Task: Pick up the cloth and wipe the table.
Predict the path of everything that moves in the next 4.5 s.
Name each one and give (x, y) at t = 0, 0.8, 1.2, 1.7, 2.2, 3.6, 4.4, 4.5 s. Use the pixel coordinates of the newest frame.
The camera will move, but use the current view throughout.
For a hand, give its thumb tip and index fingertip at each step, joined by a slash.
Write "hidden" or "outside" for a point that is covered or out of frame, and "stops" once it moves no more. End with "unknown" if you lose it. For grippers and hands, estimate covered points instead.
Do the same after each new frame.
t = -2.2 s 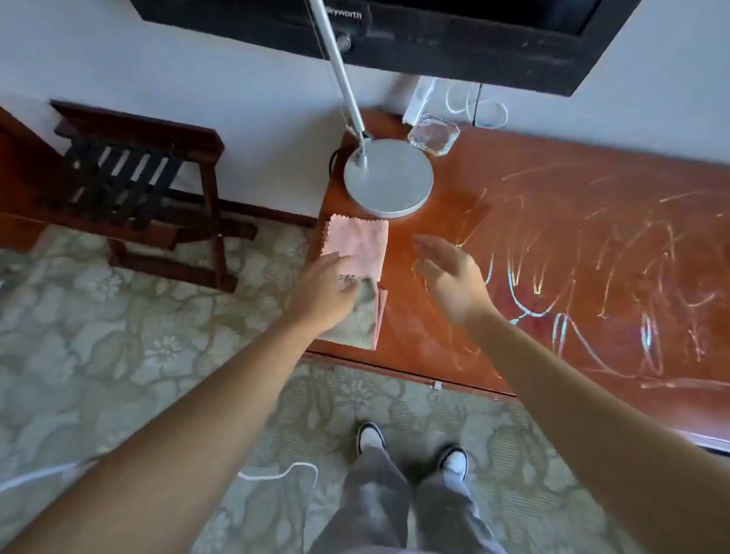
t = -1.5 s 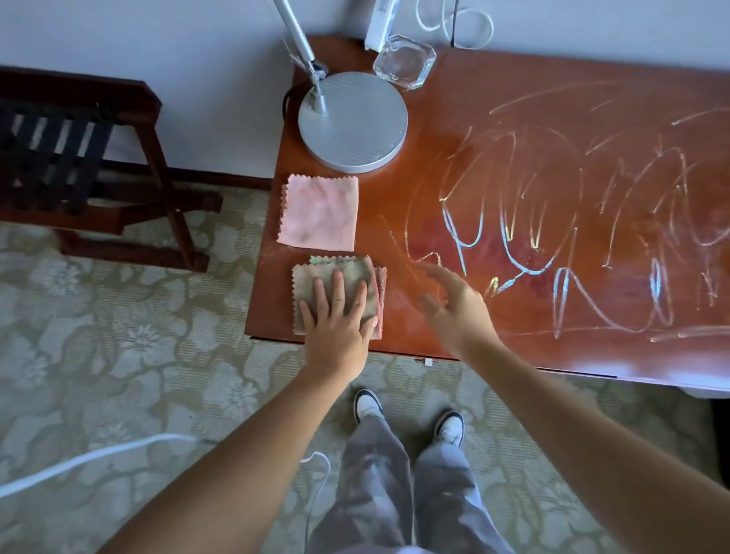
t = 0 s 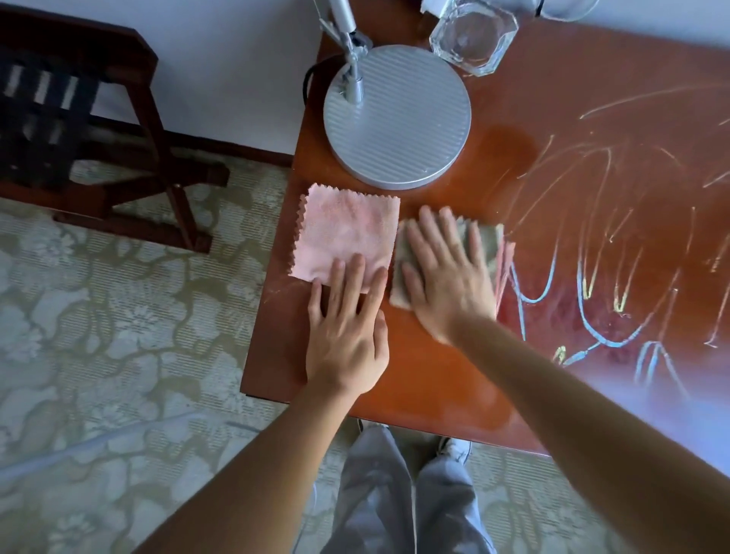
folded green and pink cloth: (449, 266) (470, 385) (552, 330) (550, 382) (526, 414) (532, 250) (519, 205) (523, 244)
left hand: (374, 310)/(375, 266) (382, 309)/(381, 270) (486, 312)/(483, 272) (484, 300)/(469, 258) (484, 299)/(468, 256) (450, 263)/(445, 227) (449, 263)/(434, 230) (453, 257)/(431, 230)
right hand: (408, 264)/(416, 225) (428, 383)/(432, 335) (509, 316)/(509, 270) (505, 368)/(508, 324) (483, 406)/(487, 359) (494, 237)/(496, 201) (476, 199)/(477, 161) (480, 240)/(477, 199)

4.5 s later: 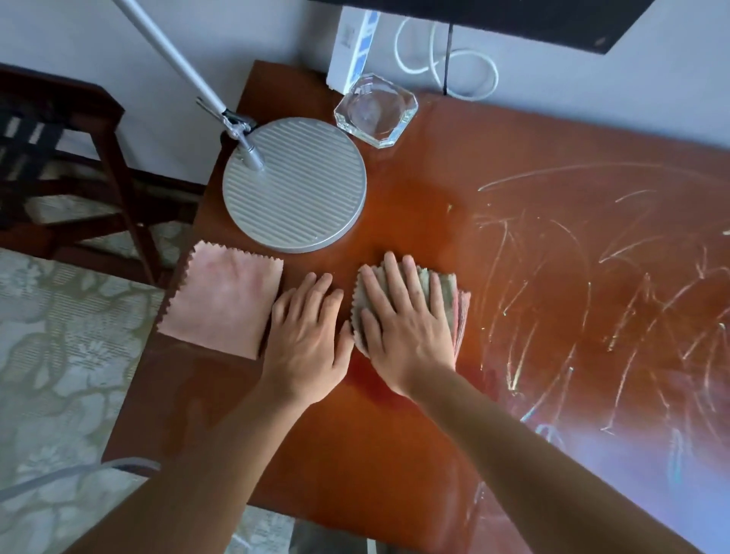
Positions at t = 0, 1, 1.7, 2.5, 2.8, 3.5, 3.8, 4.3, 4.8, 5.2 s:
folded green and pink cloth: (408, 314) (451, 167) (481, 155) (501, 181) (490, 239) (500, 221) (492, 250) (503, 201) (529, 211) (484, 309)
left hand: (342, 323)/(329, 293) (382, 295)/(368, 259) (421, 299)/(408, 259) stops
right hand: (367, 307)/(372, 264) (417, 158)/(418, 127) (448, 146)/(447, 114) (469, 172)/(467, 140) (456, 237)/(446, 201) (463, 214)/(456, 181) (457, 244)/(458, 205) (472, 188)/(474, 155) (494, 199)/(495, 167) (445, 308)/(444, 266)

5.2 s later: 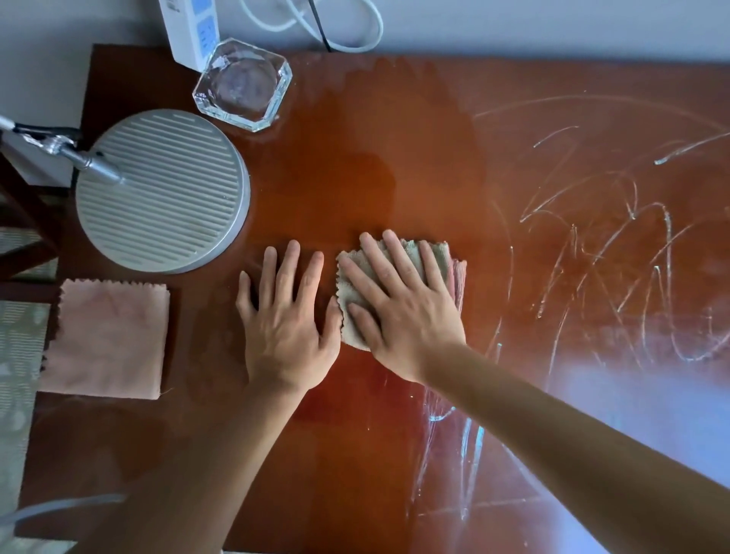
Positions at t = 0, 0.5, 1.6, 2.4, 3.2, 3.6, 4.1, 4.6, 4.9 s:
folded green and pink cloth: (400, 296) (437, 128) (416, 116) (405, 247) (365, 386) (357, 307) (376, 349) (381, 479) (430, 476)
left hand: (330, 297)/(309, 253) (330, 295)/(311, 252) (331, 297)/(312, 254) (326, 296)/(312, 255) (279, 396)/(279, 354) (280, 396)/(281, 352) (280, 399)/(281, 355) (293, 409)/(286, 361) (353, 421)/(358, 370)
right hand: (357, 303)/(352, 255) (396, 118)/(401, 81) (372, 110)/(380, 72) (363, 246)/(363, 200) (319, 396)/(317, 344) (311, 309)/(313, 259) (332, 350)/(332, 298) (341, 479)/(340, 423) (385, 458)/(400, 406)

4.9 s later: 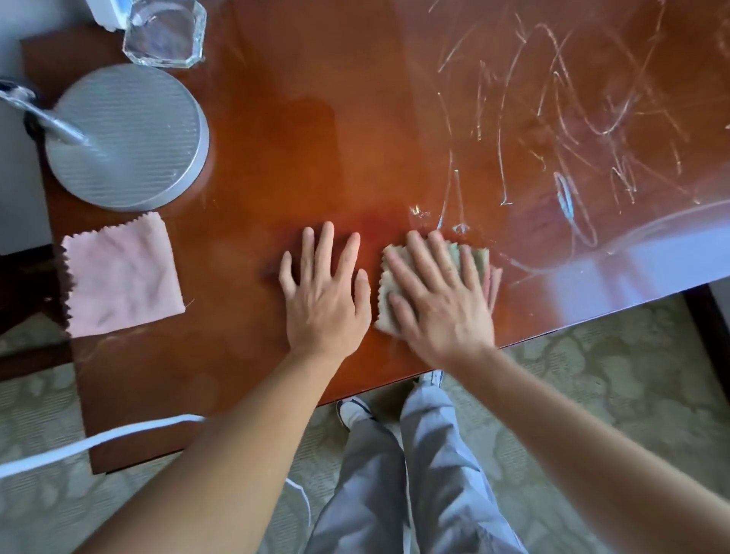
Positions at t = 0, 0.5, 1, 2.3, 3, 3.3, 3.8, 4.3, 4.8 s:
folded green and pink cloth: (437, 291) (500, 262) (521, 249) (450, 192) (427, 236) (460, 183) (471, 201) (485, 164) (480, 117)
left hand: (359, 269)/(350, 234) (360, 269)/(348, 234) (360, 270)/(348, 233) (360, 273)/(346, 235) (362, 274)/(344, 238) (375, 237)/(357, 209) (389, 147)/(365, 123) stops
right hand: (396, 292)/(393, 249) (458, 260)/(455, 218) (481, 245)/(482, 204) (412, 184)/(411, 151) (390, 233)/(385, 197) (422, 185)/(409, 154) (436, 207)/(419, 178) (450, 168)/(433, 140) (446, 115)/(433, 86)

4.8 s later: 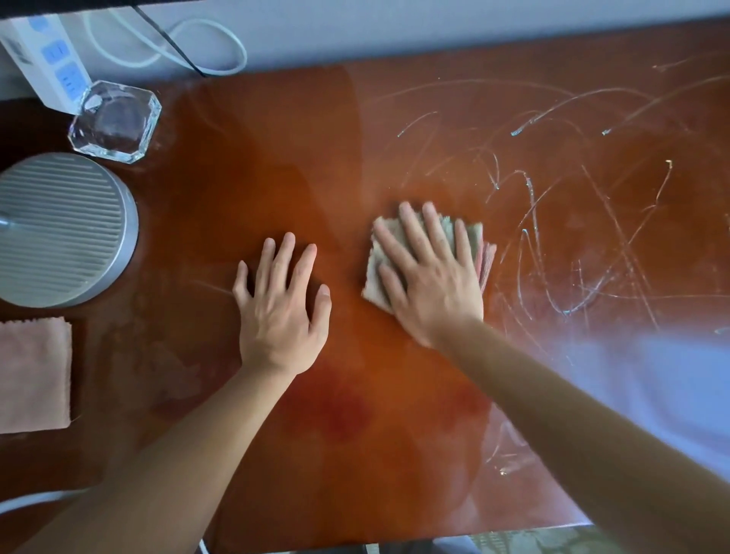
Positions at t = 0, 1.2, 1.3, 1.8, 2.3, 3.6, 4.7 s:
folded green and pink cloth: (428, 267) (376, 205) (373, 247) (379, 176) (369, 105) (412, 91) (470, 178)
left hand: (318, 283)/(306, 245) (319, 283)/(305, 247) (320, 285)/(304, 248) (316, 227)/(303, 193) (321, 220)/(305, 185) (321, 217)/(304, 184) (409, 220)/(388, 185)
right hand: (387, 262)/(386, 221) (333, 201)/(334, 164) (331, 249)/(326, 209) (338, 171)/(336, 136) (328, 96)/(324, 68) (371, 80)/(372, 55) (430, 180)/(418, 145)

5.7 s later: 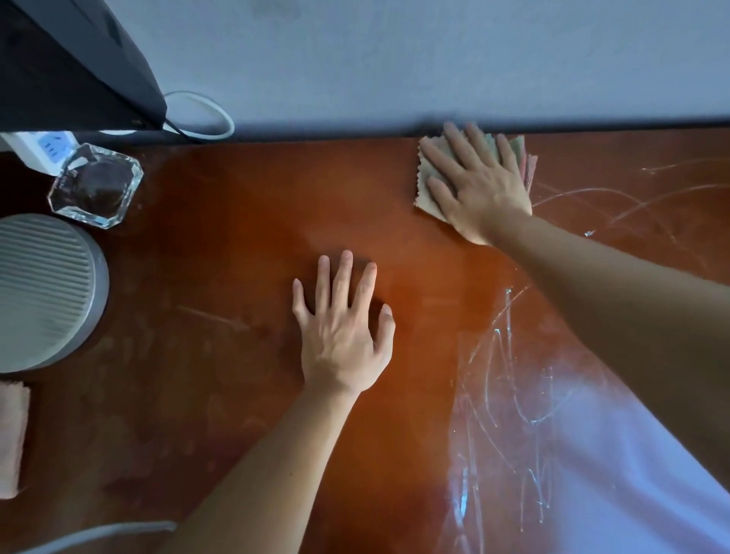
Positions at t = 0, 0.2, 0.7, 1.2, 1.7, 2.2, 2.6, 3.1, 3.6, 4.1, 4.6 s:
folded green and pink cloth: (474, 180) (473, 185) (495, 197) (486, 292) (478, 239) (453, 236) (475, 378) (490, 324) (513, 292) (526, 331) (527, 354)
left hand: (383, 303)/(366, 263) (383, 303)/(365, 264) (384, 304)/(365, 264) (381, 304)/(362, 264) (381, 303)/(362, 263) (384, 305)/(364, 263) (389, 338)/(384, 296) (404, 394)/(404, 346) stops
right hand: (434, 173)/(429, 137) (433, 178)/(430, 143) (456, 189)/(451, 151) (446, 287)/(442, 248) (440, 232)/(438, 194) (415, 234)/(409, 196) (431, 379)/(424, 330) (447, 320)/(447, 274) (474, 285)/(472, 240) (480, 323)/(477, 276) (485, 350)/(481, 304)

